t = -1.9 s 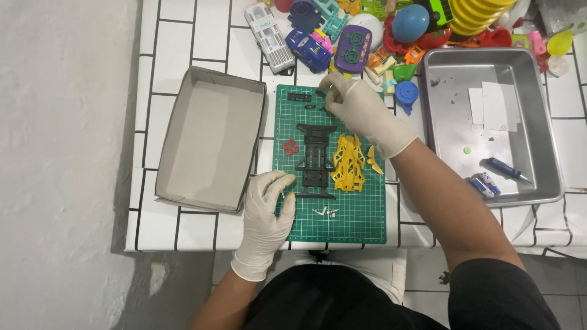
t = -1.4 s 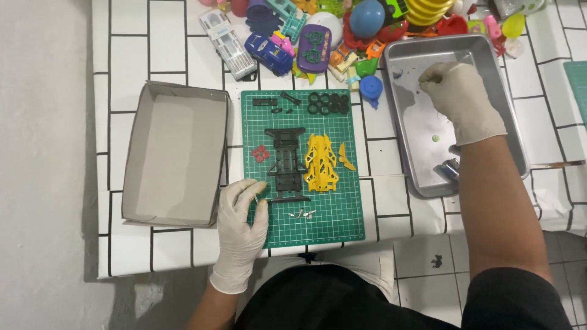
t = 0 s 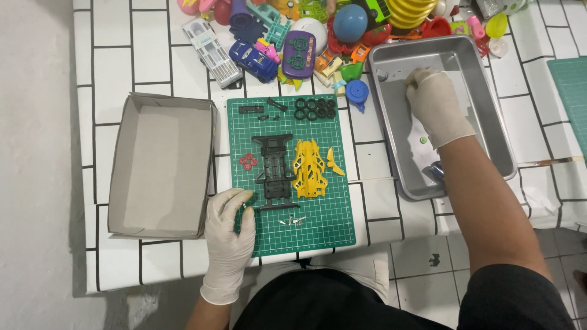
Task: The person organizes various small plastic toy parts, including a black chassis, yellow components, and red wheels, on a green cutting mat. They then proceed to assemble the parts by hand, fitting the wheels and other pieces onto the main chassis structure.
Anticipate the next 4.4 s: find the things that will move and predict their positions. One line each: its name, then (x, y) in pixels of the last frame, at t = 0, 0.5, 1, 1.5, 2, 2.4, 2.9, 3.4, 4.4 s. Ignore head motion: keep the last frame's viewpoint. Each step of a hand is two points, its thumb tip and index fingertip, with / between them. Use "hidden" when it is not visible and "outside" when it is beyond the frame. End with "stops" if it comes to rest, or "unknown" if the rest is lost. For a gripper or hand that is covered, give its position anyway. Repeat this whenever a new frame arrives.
left hand: (247, 205)/(249, 193) (247, 206)/(248, 192) (246, 206)/(247, 192) (245, 206)/(246, 193) (243, 205)/(245, 191) (243, 204)/(228, 177) (243, 208)/(217, 175) (245, 206)/(222, 175) (241, 206)/(228, 179)
right hand: (416, 88)/(407, 84) (423, 81)/(415, 75) (417, 85)/(412, 82) (407, 70)/(402, 73) (407, 69)/(400, 71) (295, 139)/(287, 136) (244, 178)/(249, 174) (243, 183)/(240, 176) (399, 76)/(394, 75)

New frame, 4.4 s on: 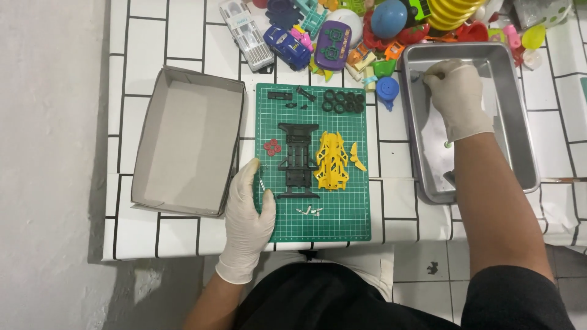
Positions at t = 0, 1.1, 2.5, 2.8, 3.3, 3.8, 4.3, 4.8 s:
small green gear: (448, 144) (448, 144) (444, 137) (408, 159) (332, 205) (325, 209) stops
small silver motor: (415, 77) (415, 77) (415, 77) (415, 77) (415, 77) (415, 77) (407, 113) (396, 162)
left hand: (264, 190)/(255, 162) (266, 190)/(255, 160) (267, 194)/(260, 167) (268, 194)/(262, 170) (270, 189)/(265, 164) (270, 195)/(268, 171) stops
right hand: (429, 77)/(424, 76) (269, 165)/(269, 162) (450, 138)/(449, 130) (453, 140)/(444, 138) (340, 209)/(334, 198) (432, 108)/(420, 93) (418, 83)/(410, 69) (398, 172)/(394, 152)

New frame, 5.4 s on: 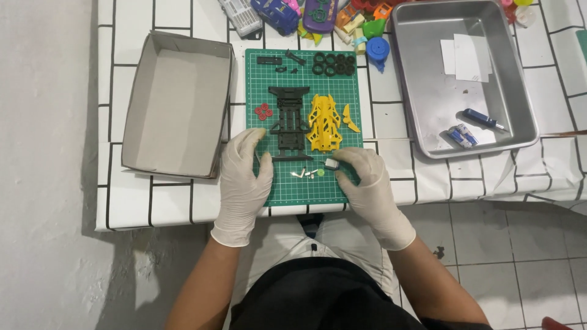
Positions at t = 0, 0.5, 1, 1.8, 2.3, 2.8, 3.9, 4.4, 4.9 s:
left hand: (265, 153)/(263, 129) (263, 152)/(262, 129) (271, 148)/(258, 128) (274, 149)/(253, 123) (260, 153)/(248, 129) (245, 154)/(245, 133) (267, 153)/(268, 137) (275, 157)/(276, 144) (297, 174)/(296, 158)
right hand: (337, 171)/(333, 155) (336, 175)/(335, 157) (349, 168)/(347, 157) (350, 169)/(345, 160) (345, 168)/(337, 161) (352, 166)/(346, 162) (328, 177)/(324, 165) (309, 171)/(313, 166) (310, 165)/(310, 163)

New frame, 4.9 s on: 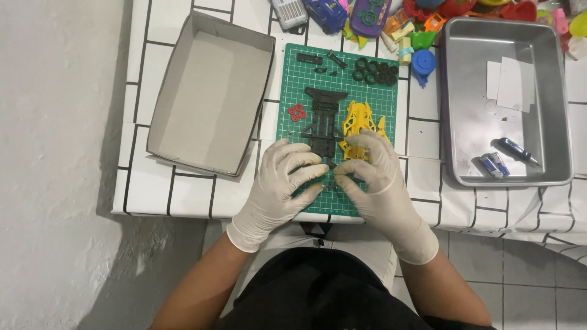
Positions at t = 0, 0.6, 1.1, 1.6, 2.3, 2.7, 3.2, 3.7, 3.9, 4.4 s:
left hand: (327, 183)/(329, 168) (321, 184)/(323, 179) (320, 187)/(322, 178) (321, 169)/(315, 139) (317, 167)/(316, 144) (316, 166)/(317, 146) (315, 165)/(316, 141) stops
right hand: (338, 175)/(339, 173) (330, 187)/(328, 175) (327, 182)/(328, 181) (342, 141)/(342, 142) (334, 140)/(336, 141) (334, 142)/(334, 142) (333, 145)/(334, 135) (335, 145)/(333, 132) (346, 149)/(334, 132) (348, 188)/(343, 178)

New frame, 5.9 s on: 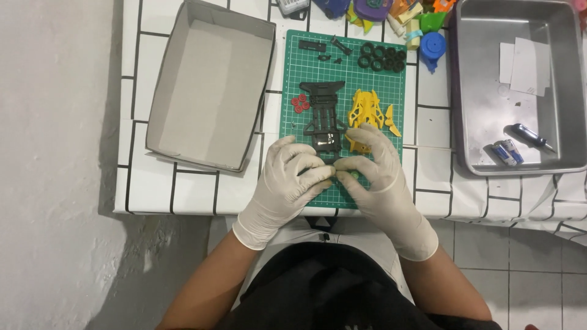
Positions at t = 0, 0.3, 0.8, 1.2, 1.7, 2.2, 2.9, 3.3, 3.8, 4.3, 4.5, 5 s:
left hand: (334, 184)/(337, 169) (332, 182)/(335, 170) (330, 176)/(329, 169) (331, 175)/(325, 145) (331, 165)/(311, 116) (326, 159)/(309, 115) stops
right hand: (339, 172)/(338, 168) (334, 175)/(333, 170) (331, 174)/(334, 170) (337, 163)/(342, 161) (328, 140)/(330, 139) (322, 138)/(328, 137) (326, 139)/(326, 134) (327, 133)/(325, 129) (325, 136)/(325, 132) (330, 145)/(326, 142) (334, 147)/(328, 138) (336, 149)/(325, 136)

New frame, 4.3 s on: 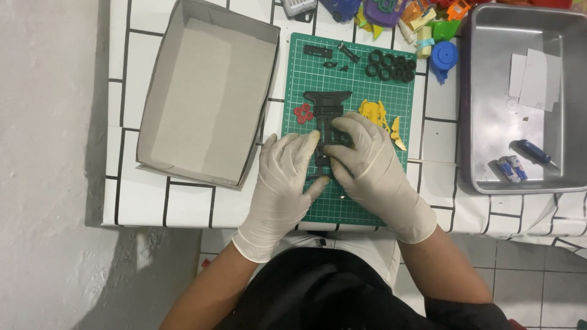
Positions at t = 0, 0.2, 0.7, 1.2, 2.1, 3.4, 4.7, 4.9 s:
black toy car chassis: (327, 134) (326, 134) (327, 135) (326, 134) (332, 139) (338, 142) (331, 139) (331, 139)
left hand: (328, 177)/(316, 129) (329, 177)/(316, 129) (329, 176)/(316, 129) (327, 177)/(316, 131) (331, 181)/(325, 136) (348, 101)/(348, 97) (319, 105)/(326, 96) (321, 105)/(326, 96)
right hand: (333, 158)/(329, 154) (337, 160)/(331, 151) (339, 163)/(328, 149) (330, 168)/(326, 150) (348, 199)/(349, 192) (347, 101)/(350, 87) (338, 118)/(342, 119) (338, 118)/(342, 120)

